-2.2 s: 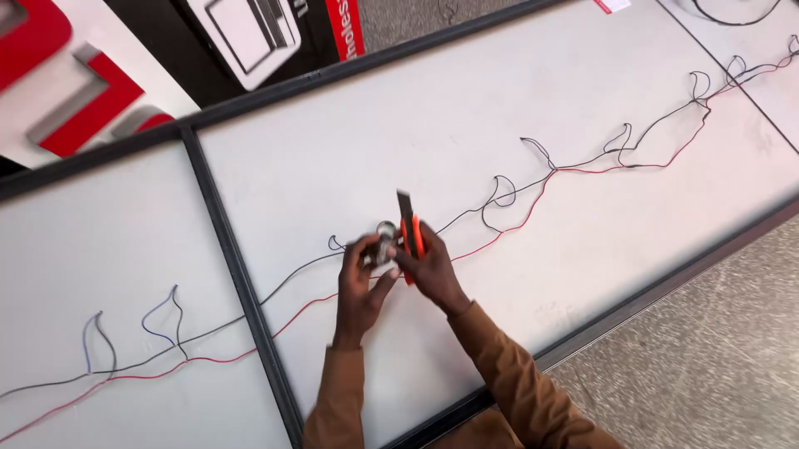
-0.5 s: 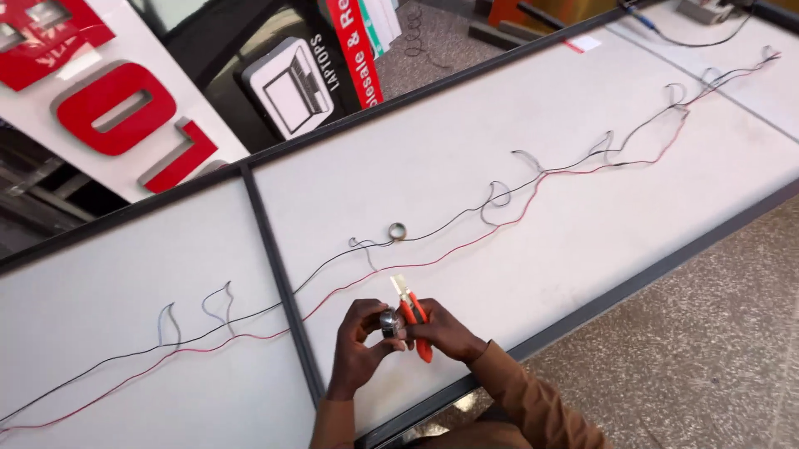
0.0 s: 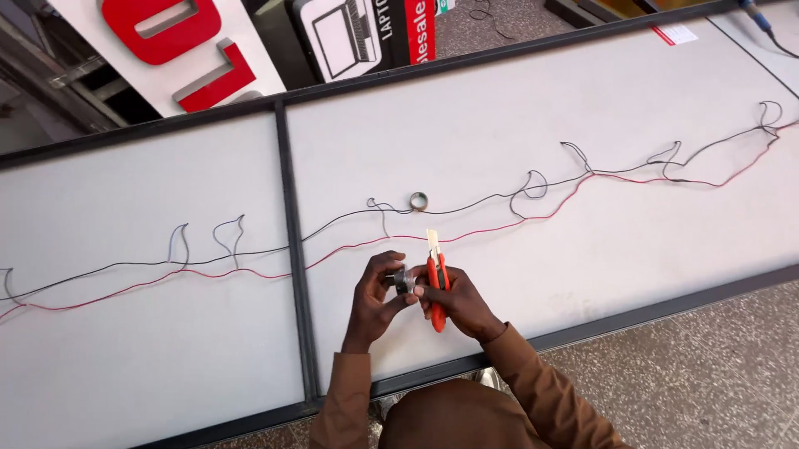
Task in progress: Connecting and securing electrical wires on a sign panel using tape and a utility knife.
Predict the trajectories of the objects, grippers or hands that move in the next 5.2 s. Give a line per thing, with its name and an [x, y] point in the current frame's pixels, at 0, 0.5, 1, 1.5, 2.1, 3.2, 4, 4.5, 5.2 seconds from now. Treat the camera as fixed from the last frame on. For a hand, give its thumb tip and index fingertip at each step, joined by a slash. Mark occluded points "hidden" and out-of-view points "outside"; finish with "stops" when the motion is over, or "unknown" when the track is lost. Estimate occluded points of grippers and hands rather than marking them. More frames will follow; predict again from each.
orange utility knife: [437, 279] [458, 277] [458, 280] [456, 273] [446, 286] [445, 286] [444, 294] [413, 314] [415, 198]
black electrical tape roll: [403, 282] [425, 284] [436, 274] [433, 271] [419, 285] [406, 288] [370, 285] [334, 311] [308, 310]
used-up tape core: [418, 201] [418, 201] [418, 201] [418, 201] [418, 201] [418, 201] [418, 201] [418, 201] [403, 216]
clear plastic wrapper: [404, 281] [453, 272] [450, 265] [443, 264] [427, 280] [417, 286] [396, 310] [377, 347] [340, 324]
left hand: [418, 297]/[400, 265] [427, 294]/[418, 271] [429, 265]/[437, 263] [419, 260]/[433, 248] [397, 262]/[420, 271] [403, 285]/[400, 272] [370, 286]/[374, 277] [338, 300]/[342, 294] [314, 298]/[319, 302]
right hand: [414, 292]/[411, 280] [432, 292]/[442, 294] [443, 288]/[446, 283] [436, 286]/[442, 277] [426, 304]/[432, 301] [420, 282]/[427, 288] [416, 296]/[419, 291] [397, 328]/[401, 320] [416, 216]/[418, 205]

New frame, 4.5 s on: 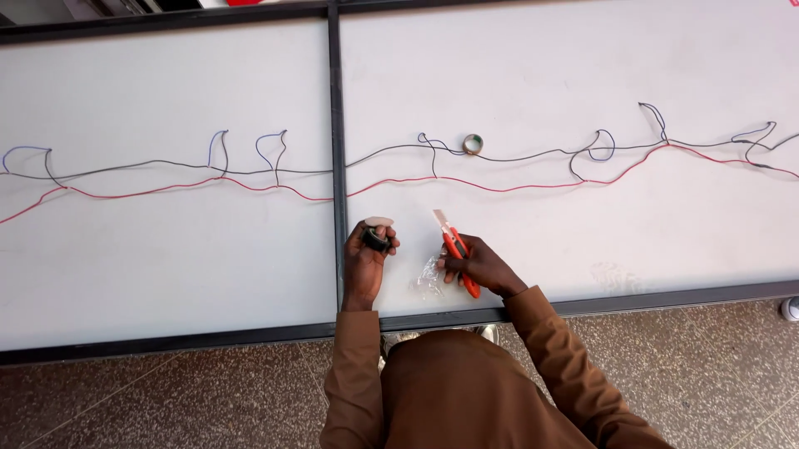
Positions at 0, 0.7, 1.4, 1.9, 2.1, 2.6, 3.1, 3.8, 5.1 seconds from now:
orange utility knife: [457, 253] [476, 139] [409, 214] [342, 176] [356, 215] [360, 213] [400, 216] stops
black electrical tape roll: [376, 238] [350, 233] [314, 232] [308, 253] [333, 250] [309, 260] [308, 245] [352, 236] hidden
used-up tape core: [473, 143] [466, 155] [395, 233] [298, 29] stops
clear plastic wrapper: [431, 276] [393, 249] [359, 224] outside outside hidden hidden hidden hidden
white paper disc: [378, 222] [370, 219] [330, 215] [315, 232] [345, 233] [315, 163] stops
left hand: [382, 228]/[385, 223] [357, 222]/[361, 227] [313, 218]/[321, 225] [307, 240]/[314, 241] [339, 240]/[329, 229] [305, 249]/[328, 241] [314, 242]/[349, 246] [358, 256]/[357, 242] unknown
right hand: [437, 265]/[441, 258] [466, 156]/[470, 145] [393, 231]/[386, 222] [312, 195]/[302, 170] [335, 235]/[334, 224] [332, 225]/[330, 198] [332, 250]/[323, 230] [360, 245]/[357, 237] unknown

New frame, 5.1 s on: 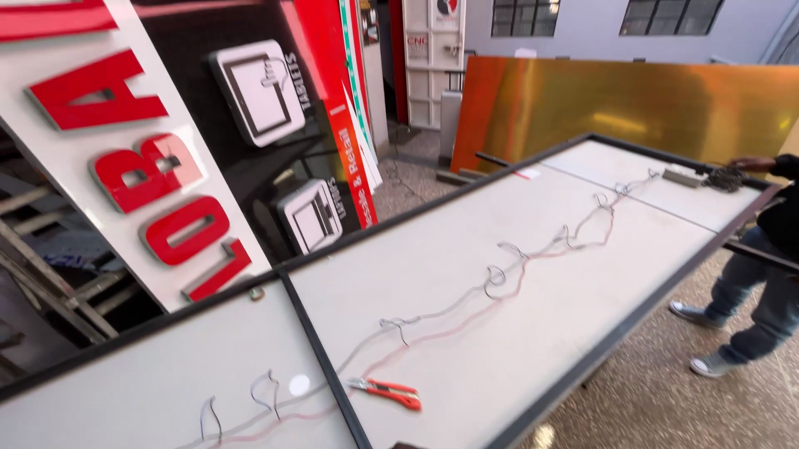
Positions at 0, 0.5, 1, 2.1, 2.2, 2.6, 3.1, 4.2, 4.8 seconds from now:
black electrical tape roll: hidden hidden [367, 439] [362, 448] [361, 448] outside outside [380, 410] [407, 398]

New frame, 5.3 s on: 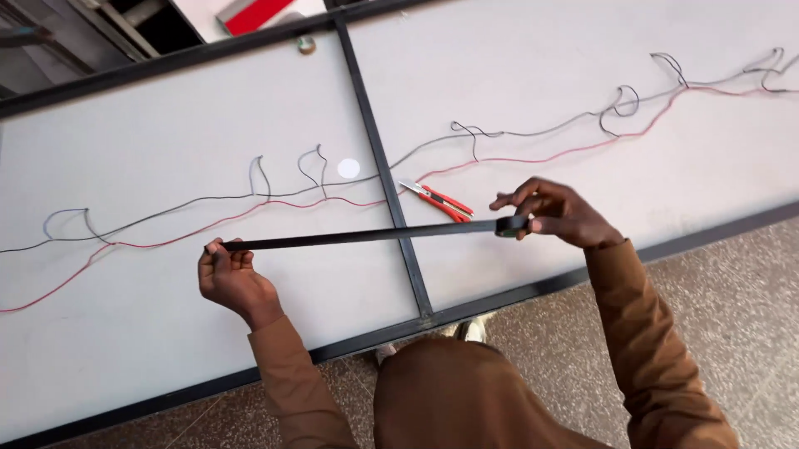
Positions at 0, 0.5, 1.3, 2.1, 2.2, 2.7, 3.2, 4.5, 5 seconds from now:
orange utility knife: [439, 202] [439, 202] [439, 202] [447, 211] [451, 208] [458, 200] [457, 208] [431, 212] [431, 212]
black electrical tape roll: [511, 226] [559, 217] [665, 200] [740, 173] [741, 174] [741, 160] [714, 164] [726, 146] [722, 156]
left hand: [211, 244]/[218, 240] [246, 271]/[250, 270] [380, 226]/[383, 227] [448, 222]/[450, 217] [454, 220]/[458, 215] [473, 219]/[468, 218] [462, 237]/[454, 236] [466, 221]/[469, 223] [454, 223]/[445, 218]
right hand: [521, 229]/[514, 207] [552, 228]/[551, 210] [642, 196]/[654, 198] [727, 170]/[736, 167] [731, 169]/[737, 171] [729, 156]/[736, 153] [705, 164]/[706, 161] [711, 146]/[717, 146] [711, 157]/[718, 152]

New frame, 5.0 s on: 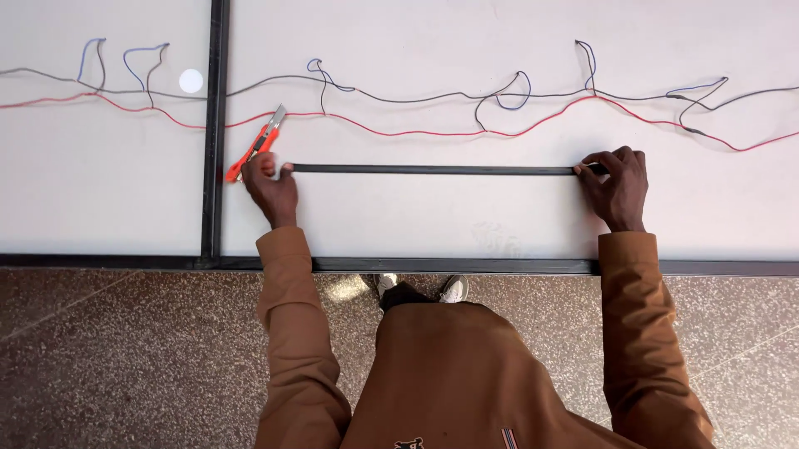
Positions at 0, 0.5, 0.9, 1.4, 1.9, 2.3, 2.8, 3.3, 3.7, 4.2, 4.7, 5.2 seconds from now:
orange utility knife: [257, 145] [257, 145] [257, 145] [257, 145] [257, 145] [257, 145] [333, 149] [360, 197] [353, 191] [374, 224] [429, 189] [450, 243]
black electrical tape roll: [597, 168] [594, 171] [586, 169] [604, 159] [576, 166] stops
left hand: [290, 165]/[273, 158] [373, 196]/[335, 168] [523, 202]/[483, 162] [603, 218]/[581, 165] [389, 203]/[358, 170] [316, 210]/[288, 176] [310, 216]/[305, 191] [329, 215]/[315, 177] [330, 216]/[317, 178] [332, 216]/[319, 178] [407, 228]/[400, 183] [410, 228]/[408, 188]
right hand: [578, 166]/[587, 162] [574, 166]/[586, 158] [570, 164]/[584, 155] [609, 160]/[624, 136] [500, 159]/[505, 150] [266, 163]/[254, 144] [326, 164]/[324, 145] [345, 214]/[366, 185] [352, 211]/[354, 184] [372, 245]/[375, 213] [425, 207]/[429, 176] [446, 260]/[449, 230]

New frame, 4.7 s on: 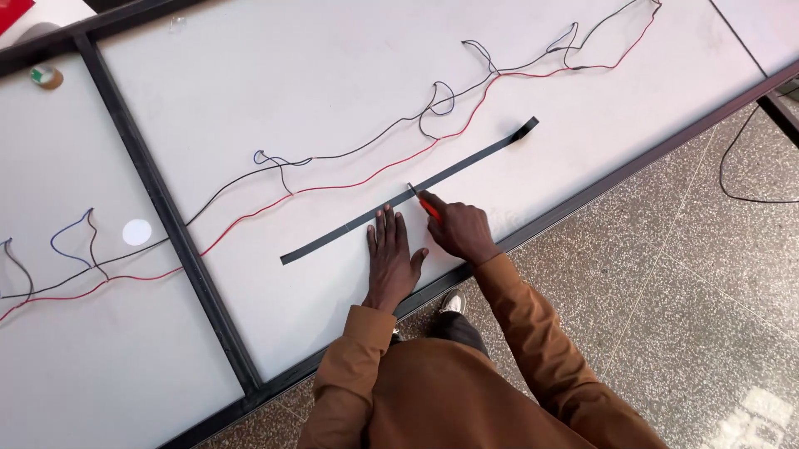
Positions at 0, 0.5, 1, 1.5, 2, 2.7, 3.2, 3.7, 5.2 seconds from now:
orange utility knife: [427, 206] [473, 240] [487, 168] [547, 184] [547, 174] [524, 132] [524, 131] [545, 139] [575, 173]
black electrical tape roll: [526, 128] [526, 128] [526, 128] [526, 128] [526, 128] hidden hidden [534, 145] [555, 169]
left hand: [426, 249]/[399, 214] [429, 247]/[408, 214] [487, 206]/[463, 177] [490, 198]/[468, 177] [520, 184]/[507, 155] [505, 215]/[493, 195] [507, 167]/[512, 166] [516, 140]/[521, 146] [484, 166]/[488, 162]
right hand: [434, 222]/[422, 195] [481, 255]/[466, 229] [499, 184]/[485, 162] [558, 200]/[542, 174] [553, 190]/[541, 159] [528, 145]/[520, 124] [534, 145]/[523, 128] [540, 150]/[540, 136] [554, 189]/[551, 177]

